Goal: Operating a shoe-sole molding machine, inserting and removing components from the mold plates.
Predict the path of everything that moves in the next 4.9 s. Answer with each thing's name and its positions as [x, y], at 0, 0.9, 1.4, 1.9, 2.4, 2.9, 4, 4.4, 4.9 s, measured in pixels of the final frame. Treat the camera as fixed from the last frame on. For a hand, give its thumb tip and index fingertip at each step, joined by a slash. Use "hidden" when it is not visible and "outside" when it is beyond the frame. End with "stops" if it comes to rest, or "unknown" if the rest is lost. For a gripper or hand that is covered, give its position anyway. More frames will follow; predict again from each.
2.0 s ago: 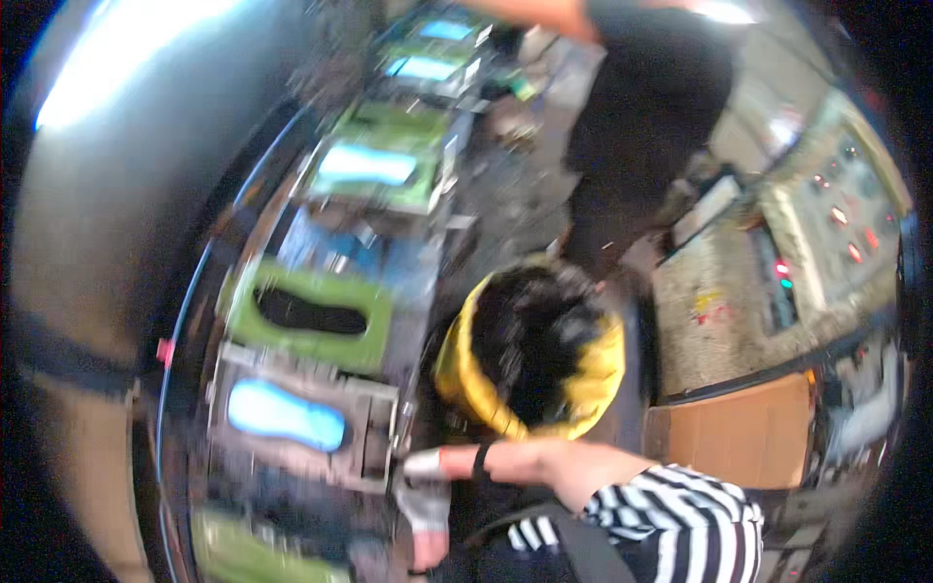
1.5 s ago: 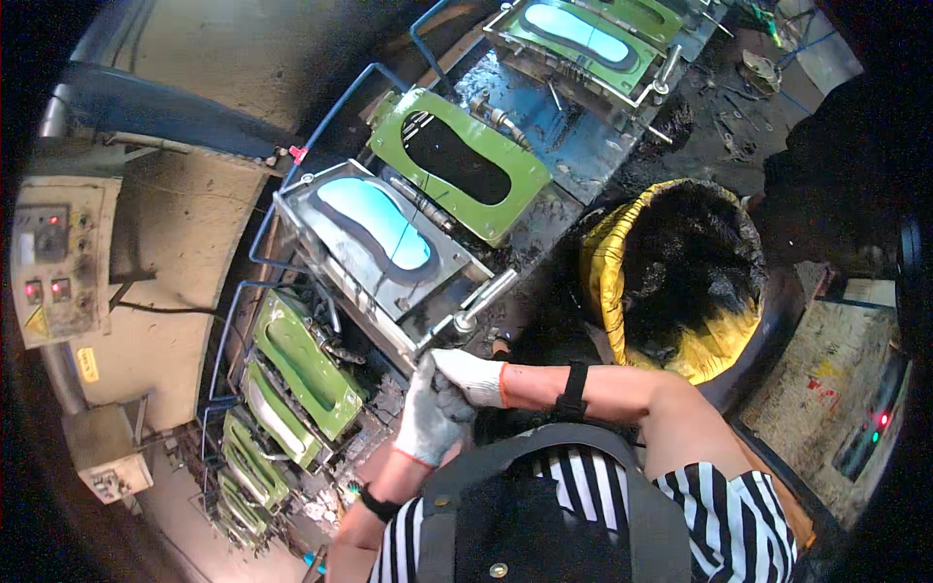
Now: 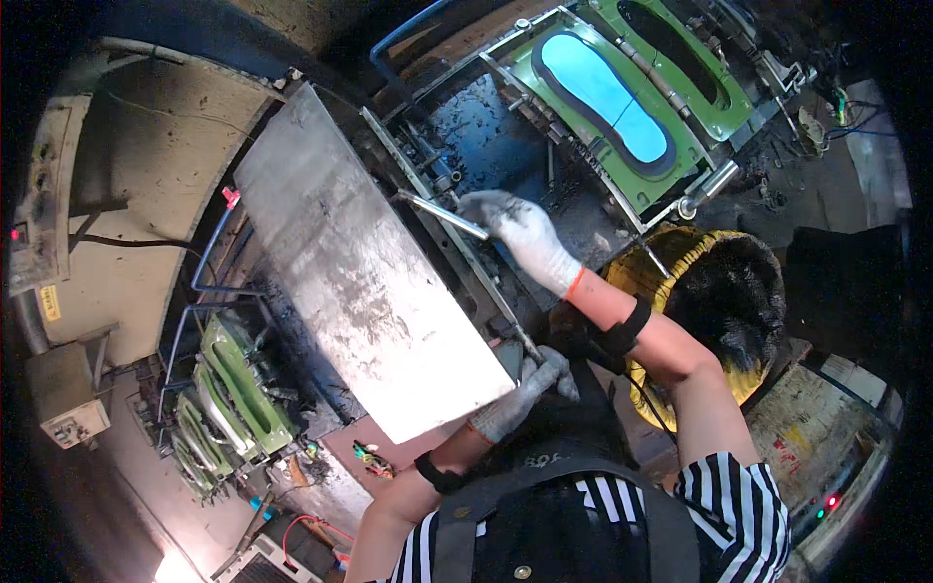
silver hinged mold lid with blue sole insert: [372, 270] [373, 245] stops
green-faced hinged mold lid with blue sole insert: [605, 109] [605, 109] [605, 109] [651, 123] [681, 114] [808, 95] [744, 64] [720, 72] [707, 74]
left hand: [558, 363]/[563, 371] [529, 355]/[540, 355] [593, 339]/[590, 329] [591, 268]/[605, 280] [606, 271]/[617, 292] [792, 199]/[802, 214] [757, 189]/[756, 201] [740, 193]/[738, 197] [760, 184]/[753, 184]
right hand: [483, 210]/[464, 206] [585, 316]/[577, 302] [641, 265]/[630, 265] [584, 268]/[577, 277] [588, 271]/[578, 285] [744, 200]/[753, 214] [709, 100]/[702, 94] [707, 105]/[696, 94] [783, 178]/[775, 180]

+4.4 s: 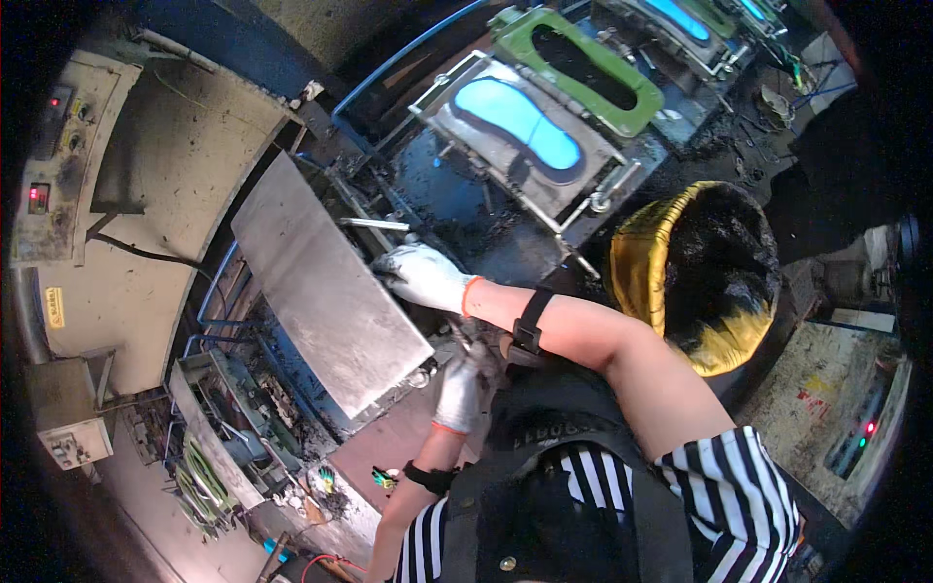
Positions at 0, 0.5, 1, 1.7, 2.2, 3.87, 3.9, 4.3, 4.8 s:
green-faced hinged mold lid with blue sole insert: [335, 284] [352, 270] [352, 270] [352, 270] [352, 270] hidden hidden hidden hidden
silver hinged mold lid with blue sole insert: [518, 134] [518, 134] [527, 127] [672, 29] [630, 47] [620, 36] stops
left hand: [475, 350]/[485, 347] [566, 289]/[568, 283] [568, 247]/[582, 247] [714, 146]/[716, 144] [696, 131]/[698, 135] [744, 184]/[732, 176] [748, 173]/[735, 164] [714, 105]/[719, 106] [707, 114]/[716, 116]
right hand: [389, 283]/[379, 273] [624, 252]/[615, 258] [557, 252]/[555, 267] [676, 132]/[688, 142] [675, 141]/[668, 149] [774, 177]/[767, 182] [774, 171]/[767, 177] [742, 114]/[734, 121] [701, 117]/[700, 124]

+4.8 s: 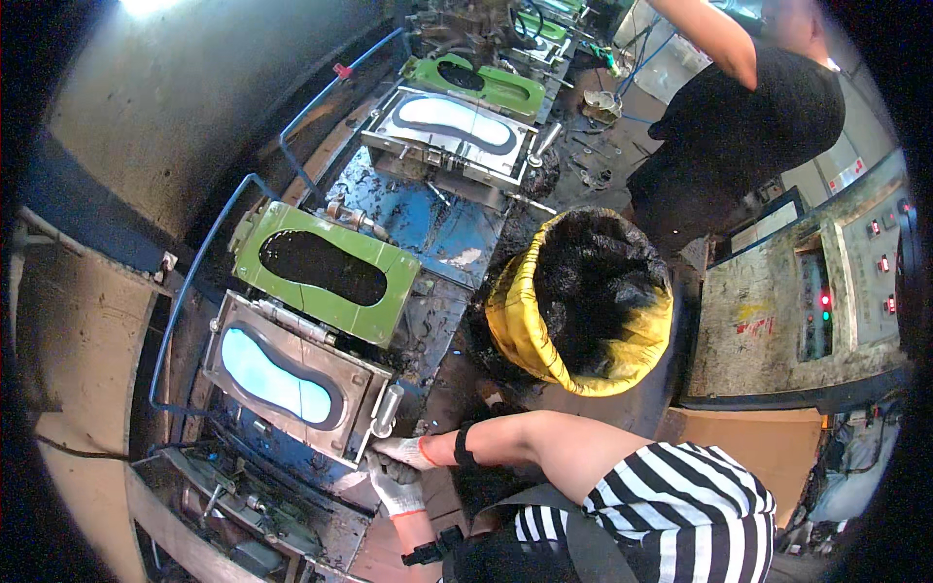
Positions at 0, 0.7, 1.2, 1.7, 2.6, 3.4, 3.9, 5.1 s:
silver hinged mold lid with blue sole insert: [287, 379] [263, 405] [305, 289] [326, 292] [332, 262] [369, 185] stops
silver hinged mold lid with blue sole insert: [452, 131] [452, 131] [452, 131] [452, 131] [452, 131] [452, 131] [504, 150] [537, 92]
left hand: [366, 456]/[380, 446] [357, 487]/[373, 499] [442, 353]/[445, 362] [481, 300]/[483, 296] [470, 321]/[457, 317] [531, 267]/[540, 266] [549, 247]/[559, 240] [616, 142]/[620, 144]
right hand: [367, 449]/[367, 460] [349, 488]/[353, 506] [413, 354]/[423, 369] [456, 276]/[446, 292] [363, 287]/[351, 279] [549, 268]/[543, 278] [534, 274]/[535, 277] [566, 150]/[559, 156]

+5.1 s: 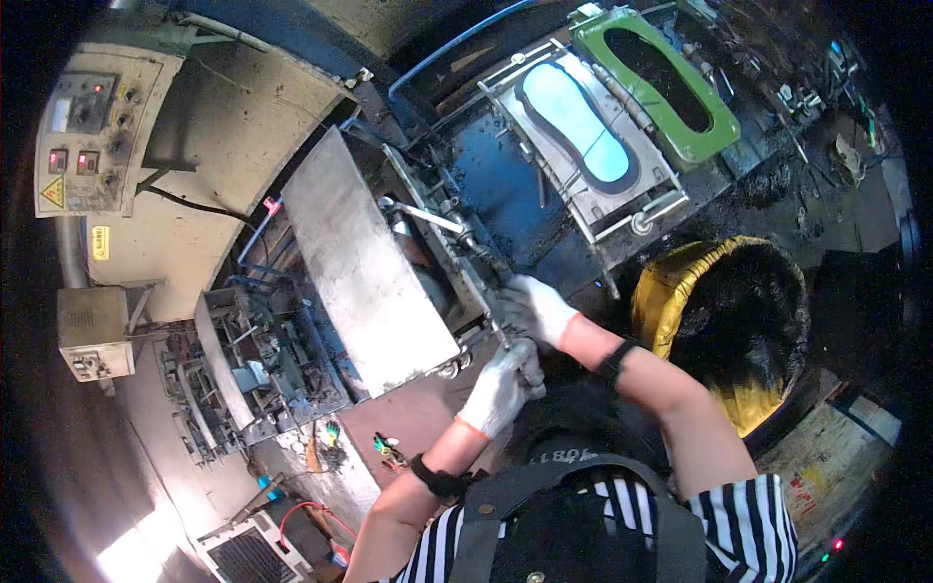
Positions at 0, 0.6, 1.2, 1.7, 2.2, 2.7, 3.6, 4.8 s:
silver hinged mold lid with blue sole insert: [580, 134] [580, 134] [580, 134] [582, 132] [728, 103] [742, 69] [708, 58] [740, 67]
silver hinged mold lid with blue sole insert: [761, 50] [761, 50] [761, 50] [761, 50] [761, 50] [761, 50] [761, 50] [754, 86]
left hand: [524, 347]/[537, 349] [529, 365]/[530, 388] [576, 381]/[568, 368] [579, 266]/[587, 274] [713, 224]/[726, 236] [780, 187]/[782, 192] [746, 218]/[748, 236] [757, 182]/[767, 184]
right hand: [518, 276]/[501, 282] [462, 255]/[441, 242] [601, 319]/[589, 310] [582, 266]/[579, 275] [672, 219]/[679, 240] [748, 186]/[741, 186] [695, 132]/[685, 114] [754, 183]/[747, 192]

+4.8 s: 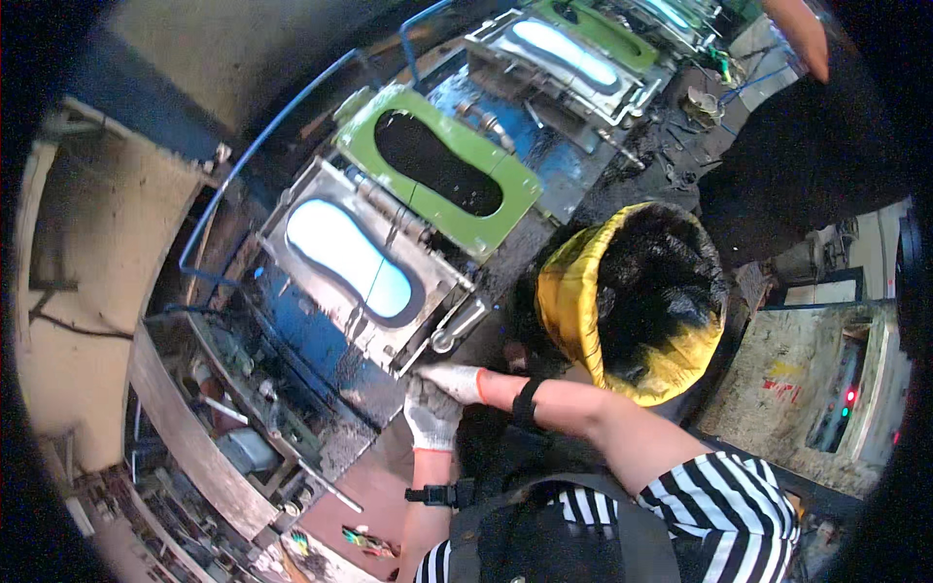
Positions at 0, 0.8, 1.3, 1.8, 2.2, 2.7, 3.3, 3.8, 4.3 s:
silver hinged mold lid with blue sole insert: [354, 267] [440, 187] [447, 157] [410, 188] [399, 215] [398, 198] stops
silver hinged mold lid with blue sole insert: [561, 61] [561, 61] [561, 61] [561, 61] [561, 61] [561, 61] [555, 101] [643, 30] [630, 30]
left hand: [413, 378]/[430, 370] [547, 303]/[561, 311] [586, 243]/[586, 240] [562, 279]/[563, 276] [551, 285]/[553, 278] [608, 265]/[602, 264] [567, 206]/[579, 217] [675, 109]/[678, 110] [681, 104]/[678, 106]
right hand: [416, 372]/[409, 387] [485, 303]/[494, 336] [548, 223]/[539, 236] [475, 190]/[463, 198] [441, 221]/[433, 217] [630, 219]/[620, 221] [569, 205]/[576, 217] [649, 107]/[658, 113] [656, 108]/[651, 113]

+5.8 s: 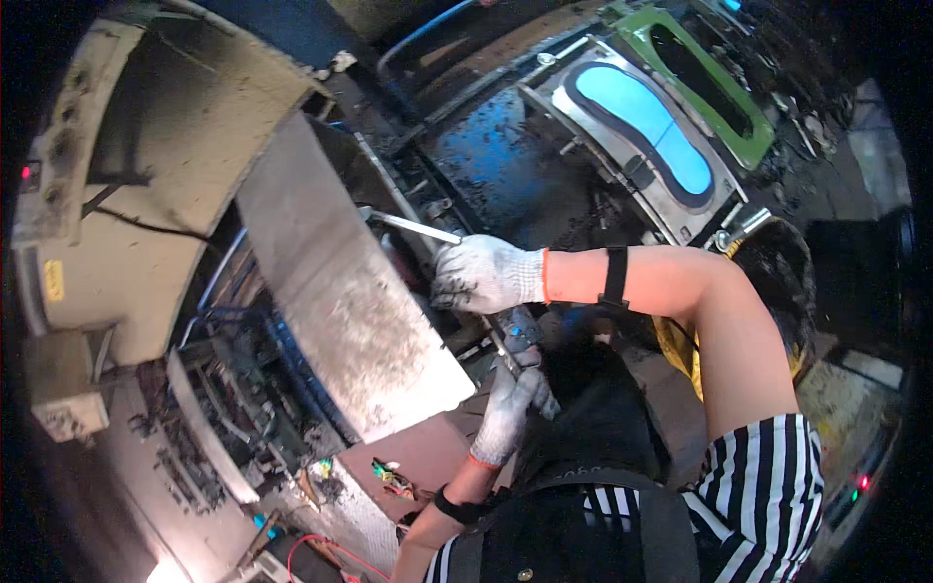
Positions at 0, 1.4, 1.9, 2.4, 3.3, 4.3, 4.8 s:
silver hinged mold lid with blue sole insert: [350, 277] [403, 229] [403, 229] [403, 229] [403, 229] hidden hidden
silver hinged mold lid with blue sole insert: [641, 134] [654, 148] [664, 144] [818, 96] [758, 77] [775, 62] [775, 62]
left hand: [533, 371]/[532, 362] [666, 292]/[677, 302] [681, 294]/[693, 296] [845, 214]/[852, 230] [799, 201]/[797, 211] [806, 241]/[784, 253] [799, 169]/[804, 170]
right hand: [445, 300]/[448, 292] [665, 283]/[656, 292] [648, 305]/[643, 318] [813, 215]/[829, 232] [749, 116]/[743, 116] [832, 177]/[820, 168] [800, 167]/[795, 170]

